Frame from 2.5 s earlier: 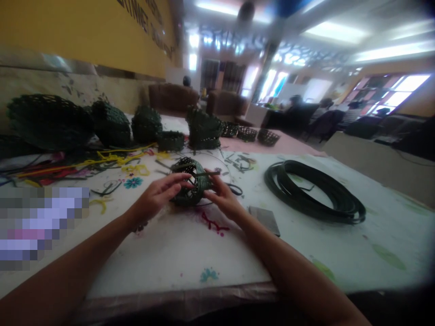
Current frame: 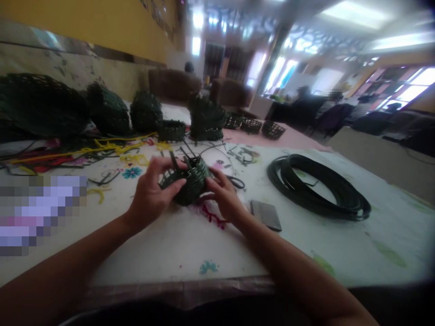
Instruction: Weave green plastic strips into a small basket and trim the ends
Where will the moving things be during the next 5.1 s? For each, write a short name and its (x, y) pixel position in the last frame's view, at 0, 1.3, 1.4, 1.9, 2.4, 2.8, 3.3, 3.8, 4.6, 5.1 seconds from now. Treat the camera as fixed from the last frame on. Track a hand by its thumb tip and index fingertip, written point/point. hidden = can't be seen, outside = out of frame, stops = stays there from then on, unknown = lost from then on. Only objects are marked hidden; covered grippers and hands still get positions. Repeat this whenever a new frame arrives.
small green woven basket with loose strip ends: (188, 180) (192, 185) (193, 186) (188, 181) (191, 181) (168, 164) (161, 155) (156, 144) (165, 155) (174, 164)
black-handled scissors: (232, 181) (232, 181) (232, 181) (232, 181) (232, 181) (219, 176) (218, 177) (219, 181) (193, 184) (192, 191)
left hand: (183, 179)/(182, 166) (188, 182)/(182, 199) (194, 191)/(180, 204) (189, 178)/(172, 193) (194, 188)/(193, 187) (163, 156)/(162, 154) (144, 148)/(144, 144) (149, 144)/(146, 142) (159, 152)/(159, 151) (178, 167)/(177, 164)
right hand: (206, 178)/(206, 169) (208, 177)/(209, 172) (207, 178)/(211, 173) (198, 190)/(209, 179) (201, 189)/(209, 204) (220, 186)/(219, 177) (227, 186)/(221, 176) (226, 193)/(221, 177) (187, 209)/(191, 181) (183, 213)/(190, 184)

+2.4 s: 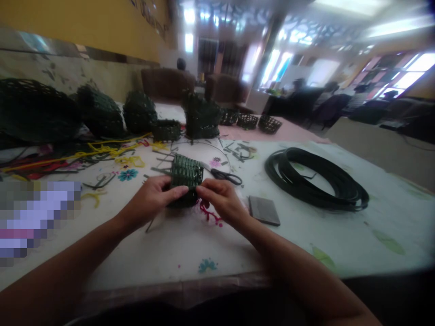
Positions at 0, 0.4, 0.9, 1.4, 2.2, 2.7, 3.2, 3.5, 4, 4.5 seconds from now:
small green woven basket with loose strip ends: (185, 180) (161, 165) (154, 156) (148, 144) (157, 155) (167, 164) (165, 165) (163, 165) (171, 163) (194, 173)
black-handled scissors: (220, 175) (216, 174) (215, 175) (216, 179) (188, 184) (187, 190) (187, 194) (188, 192) (210, 174) (217, 176)
left hand: (188, 187)/(188, 187) (156, 156)/(154, 155) (137, 149)/(136, 146) (140, 146)/(138, 143) (151, 152)/(151, 152) (170, 167)/(171, 164) (172, 169)/(171, 168) (167, 166)/(168, 167) (173, 170)/(176, 168) (187, 191)/(184, 182)
right hand: (195, 188)/(205, 203) (217, 184)/(216, 175) (224, 183)/(218, 174) (223, 191)/(218, 175) (183, 209)/(187, 180) (178, 214)/(185, 184) (178, 212)/(182, 186) (180, 204)/(185, 188) (208, 181)/(211, 175) (198, 182)/(207, 158)

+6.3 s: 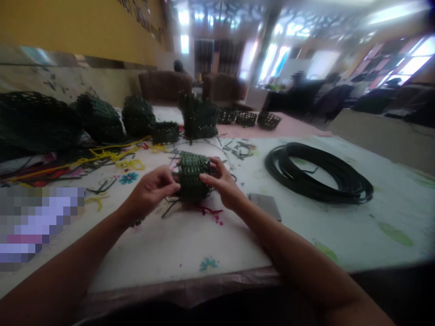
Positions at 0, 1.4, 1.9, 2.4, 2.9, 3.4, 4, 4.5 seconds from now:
left hand: (179, 186)/(169, 188) (180, 186)/(177, 185) (177, 186)/(178, 185) (174, 183)/(173, 179) (176, 182)/(174, 182) (177, 181)/(171, 184) (177, 182)/(170, 182) (179, 182)/(179, 178)

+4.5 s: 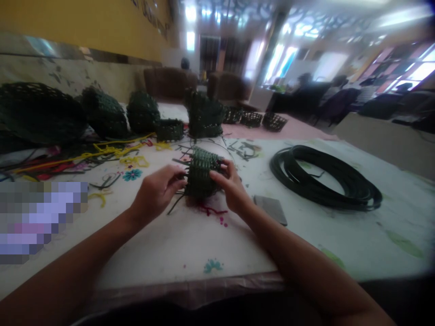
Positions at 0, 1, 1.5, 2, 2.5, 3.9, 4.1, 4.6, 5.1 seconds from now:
small green woven basket with loose strip ends: (203, 174) (199, 175) (199, 176) (198, 171) (194, 169) (194, 171) (193, 171) (195, 170) (199, 169)
left hand: (186, 181)/(185, 177) (186, 180)/(174, 180) (188, 182)/(177, 184) (195, 185)/(189, 183) (195, 185)/(186, 185) (192, 186)/(186, 190) (191, 186)/(186, 190) (192, 188)/(188, 188) (195, 188)/(192, 181)
right hand: (211, 172)/(218, 162) (206, 175)/(215, 163) (207, 175)/(214, 160) (200, 186)/(197, 190) (201, 182)/(199, 190) (197, 188)/(196, 194) (197, 188)/(194, 194) (198, 189)/(196, 193) (204, 189)/(202, 189)

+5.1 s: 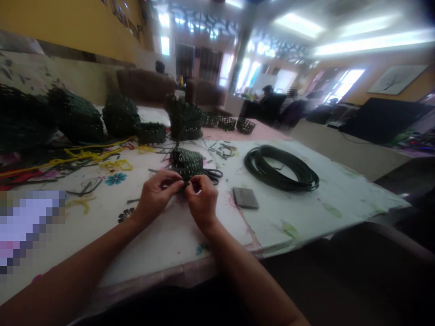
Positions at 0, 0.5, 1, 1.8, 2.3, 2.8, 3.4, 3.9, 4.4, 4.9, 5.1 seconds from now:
small green woven basket with loose strip ends: (186, 167) (184, 167) (182, 167) (179, 168) (179, 168) (178, 168) (176, 169) (176, 169) (180, 172) stops
left hand: (184, 183)/(181, 178) (180, 182)/(180, 181) (180, 182)/(179, 184) (180, 184)/(179, 190) (179, 184)/(176, 191) (178, 185)/(174, 191) (182, 188)/(180, 187) (183, 186)/(181, 183) (182, 185)/(185, 177) (185, 182)/(186, 177) (182, 182)/(182, 178)
right hand: (192, 184)/(190, 184) (191, 183)/(189, 186) (189, 183)/(188, 187) (188, 184)/(187, 188) (187, 184)/(187, 189) (187, 185)/(187, 190) (187, 186)/(185, 190) (186, 185)/(184, 189) (188, 167)/(189, 154) (188, 171)/(193, 159) (190, 169)/(195, 159)

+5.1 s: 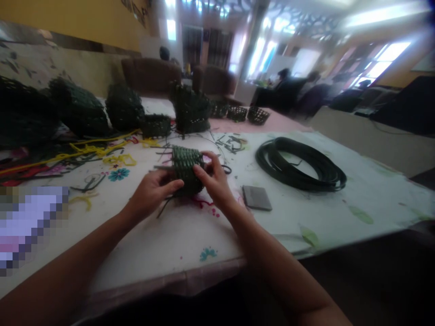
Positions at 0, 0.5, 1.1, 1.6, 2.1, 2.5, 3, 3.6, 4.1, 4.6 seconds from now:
small green woven basket with loose strip ends: (186, 170) (190, 170) (188, 170) (188, 171) (180, 170) (179, 169) (171, 167) (173, 166) stops
left hand: (185, 181)/(186, 177) (179, 180)/(180, 179) (178, 176)/(176, 184) (182, 179)/(187, 178) (181, 177)/(184, 172) (185, 184)/(184, 183) (186, 185)/(183, 189) (186, 187)/(185, 186) (186, 187)/(186, 180) (184, 186)/(182, 188)
right hand: (194, 167)/(200, 155) (196, 166)/(202, 155) (193, 168)/(201, 156) (193, 170)/(201, 158) (185, 183)/(191, 155) (187, 184)/(191, 159) (192, 184)/(190, 187) (190, 187)/(192, 187) (189, 188)/(191, 189) (193, 183)/(193, 184)

